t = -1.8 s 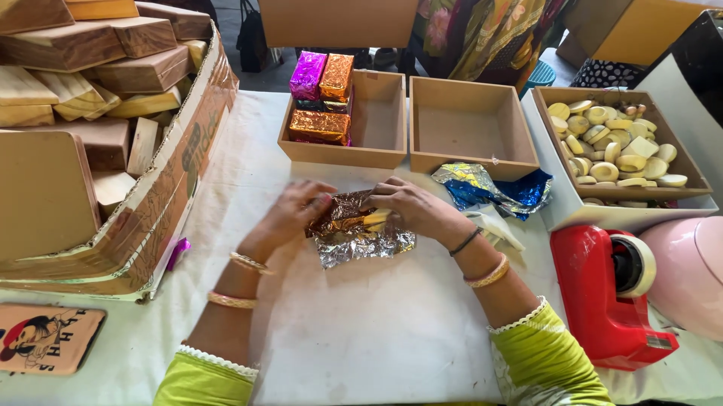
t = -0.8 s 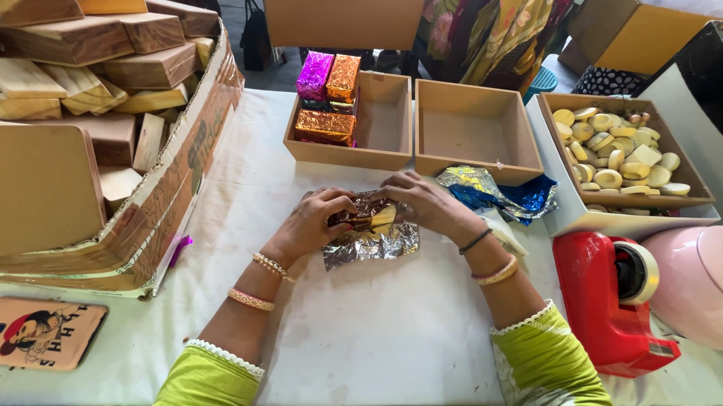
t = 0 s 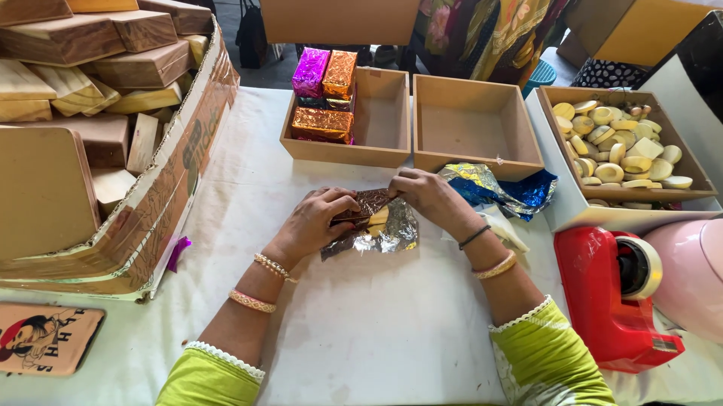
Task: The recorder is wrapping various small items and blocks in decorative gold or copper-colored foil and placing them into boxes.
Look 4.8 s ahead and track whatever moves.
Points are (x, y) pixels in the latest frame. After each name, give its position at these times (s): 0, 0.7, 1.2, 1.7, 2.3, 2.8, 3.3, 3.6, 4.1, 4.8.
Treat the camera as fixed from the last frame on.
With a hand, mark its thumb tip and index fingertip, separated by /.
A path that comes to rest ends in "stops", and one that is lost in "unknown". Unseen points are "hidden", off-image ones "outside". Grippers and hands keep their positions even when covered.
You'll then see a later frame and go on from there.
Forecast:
block in copper foil wrapper: (366, 220) (362, 213) (355, 210) (357, 209) (344, 210) (347, 209) (357, 207) (360, 206) stops
left hand: (352, 226)/(354, 209) (353, 224)/(356, 206) (352, 218)/(355, 203) (346, 226)/(351, 213) (325, 206)/(321, 202) (305, 219)/(304, 201) (346, 214)/(355, 204) (347, 212)/(352, 200) stops
right hand: (398, 198)/(393, 193) (379, 247)/(367, 231) (368, 219)/(361, 210) (373, 204)/(374, 195) (361, 200)/(363, 193) (360, 200)/(363, 187) (365, 199)/(366, 182) (391, 188)/(391, 171) (402, 203)/(401, 180) (395, 195)/(400, 182)

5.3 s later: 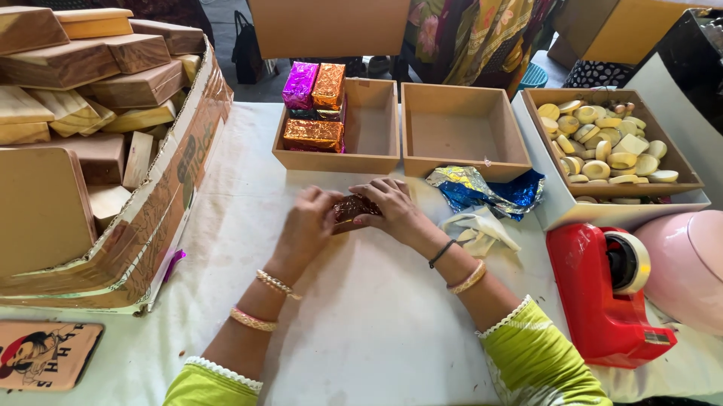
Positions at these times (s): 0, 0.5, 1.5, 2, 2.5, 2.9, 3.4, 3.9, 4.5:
left hand: (330, 209)/(335, 196) (319, 210)/(290, 194) (319, 214)/(300, 195) (319, 211)/(301, 195) (330, 220)/(335, 203) (352, 239)/(362, 214) (355, 243)/(362, 213) (358, 244)/(361, 214) (337, 215)/(333, 195)
right hand: (356, 221)/(353, 189) (357, 227)/(355, 196) (357, 227)/(355, 196) (359, 226)/(355, 196) (372, 213)/(375, 191) (389, 200)/(398, 193) (389, 210)/(387, 192) (387, 205)/(390, 196) (366, 208)/(365, 196)

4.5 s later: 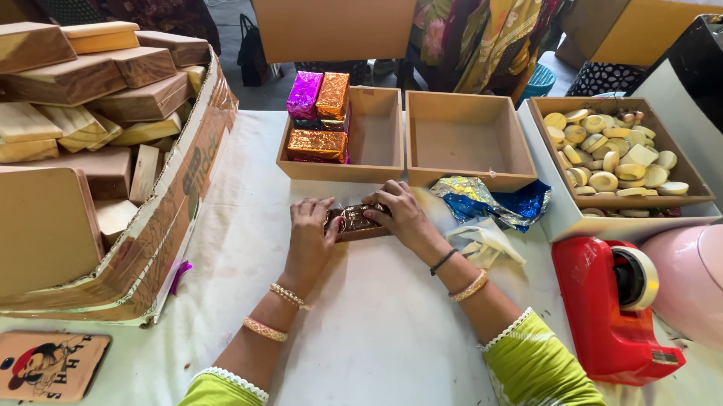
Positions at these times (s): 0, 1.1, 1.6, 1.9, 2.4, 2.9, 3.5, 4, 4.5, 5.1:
left hand: (338, 220)/(334, 200) (333, 217)/(327, 212) (333, 217)/(327, 212) (333, 216)/(327, 212) (332, 215)/(324, 212) (322, 216)/(322, 208) (344, 233)/(348, 214) (347, 234)/(349, 215) (341, 231)/(346, 215) (339, 230)/(345, 215)
right hand: (367, 213)/(366, 201) (368, 212)/(374, 198) (375, 211)/(383, 204) (377, 207)/(380, 200) (376, 205)/(379, 199) (373, 203)/(368, 203) (374, 205)/(374, 203) (423, 158)/(417, 150) (600, 316)/(603, 300) (643, 323)/(643, 320)

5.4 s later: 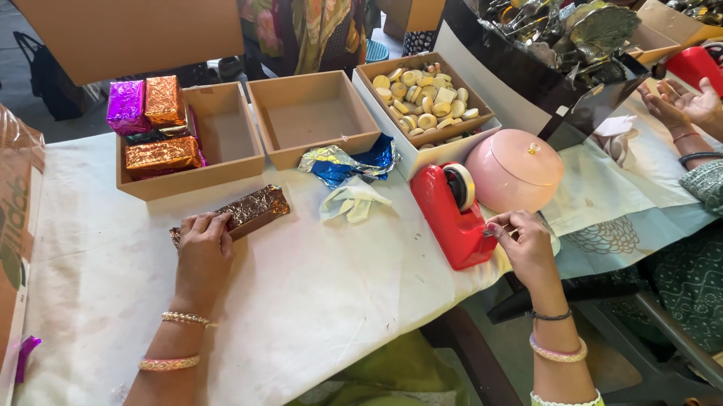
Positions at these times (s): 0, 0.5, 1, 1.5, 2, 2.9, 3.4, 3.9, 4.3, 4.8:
block in copper foil wrapper: (234, 217) (233, 216) (234, 213) (237, 214) (238, 216) (240, 219) (242, 216) (242, 212) (222, 192) (218, 178)
piece of clear tape: (490, 230) (490, 233) (492, 233) (483, 261) (307, 201) (228, 208) hidden hidden hidden hidden
left hand: (225, 231)/(226, 214) (223, 231)/(226, 213) (223, 229)/(225, 212) (226, 228)/(229, 212) (230, 230)/(229, 218) (222, 226)/(215, 219) (223, 226)/(219, 214) (245, 227)/(215, 195) (227, 223)/(193, 182) (234, 214)/(183, 189)
right hand: (490, 226)/(493, 223) (495, 227)/(499, 222) (500, 238)/(516, 225) (487, 260)/(509, 265) (306, 213)/(316, 198) (231, 207)/(231, 190) (239, 194)/(235, 193) (245, 175)/(244, 171) (248, 229)/(275, 223) (233, 180)/(226, 155)

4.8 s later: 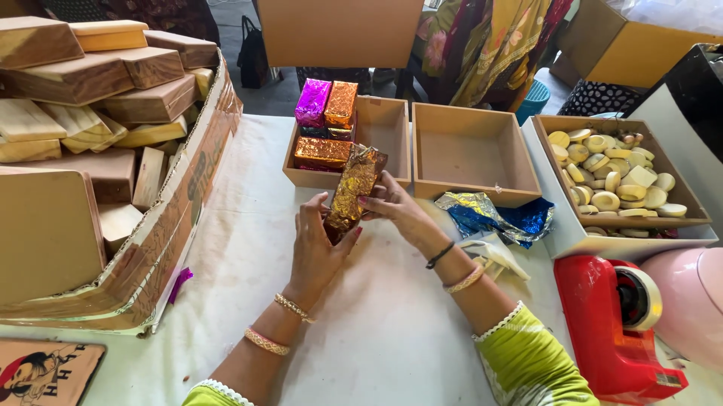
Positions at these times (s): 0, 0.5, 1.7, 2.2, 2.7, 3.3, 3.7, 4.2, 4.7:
block in copper foil wrapper: (354, 192) (356, 212) (357, 214) (356, 217) stops
left hand: (357, 229)/(325, 194) (357, 211)/(343, 183) (363, 198)/(362, 183) (362, 194)/(361, 184) (356, 192)/(356, 185) (338, 206)/(325, 201) (336, 206)/(341, 190) (331, 203)/(323, 193) (325, 194)/(332, 188)
right hand: (365, 198)/(364, 170) (367, 224)/(358, 178) (371, 198)/(373, 176) (370, 199)/(375, 181) (368, 207)/(372, 188) (366, 210)/(356, 198) (366, 213)/(351, 209) (366, 213)/(345, 206) (368, 212)/(345, 206)

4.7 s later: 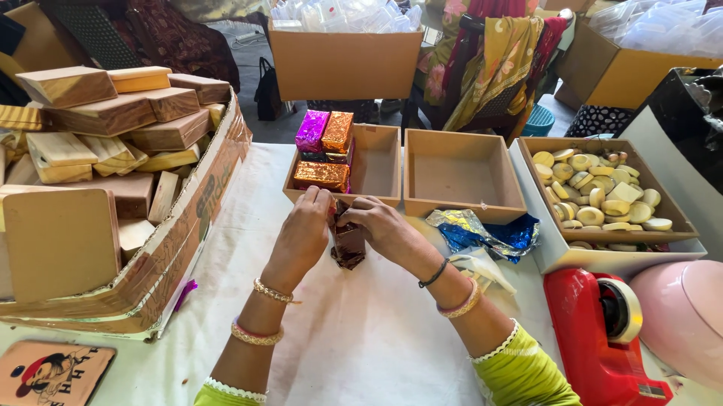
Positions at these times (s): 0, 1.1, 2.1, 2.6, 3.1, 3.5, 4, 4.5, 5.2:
block in copper foil wrapper: (348, 235) (352, 237) (357, 232) (354, 222) (358, 222) (359, 224) (357, 234) stops
left hand: (323, 212)/(329, 207) (340, 227)/(330, 221) (352, 243)/(356, 218) (362, 246)/(365, 223) (362, 248)/(367, 227) (358, 251)/(363, 226) (340, 228)/(341, 205) (347, 217)/(326, 189) (343, 214)/(342, 206)
right hand: (363, 229)/(341, 223) (363, 224)/(342, 206) (361, 218)/(347, 193) (361, 205)/(346, 191) (362, 199)/(357, 195) (363, 197)/(357, 192) (365, 206)/(360, 192) (352, 212)/(349, 196) (357, 214)/(357, 207)

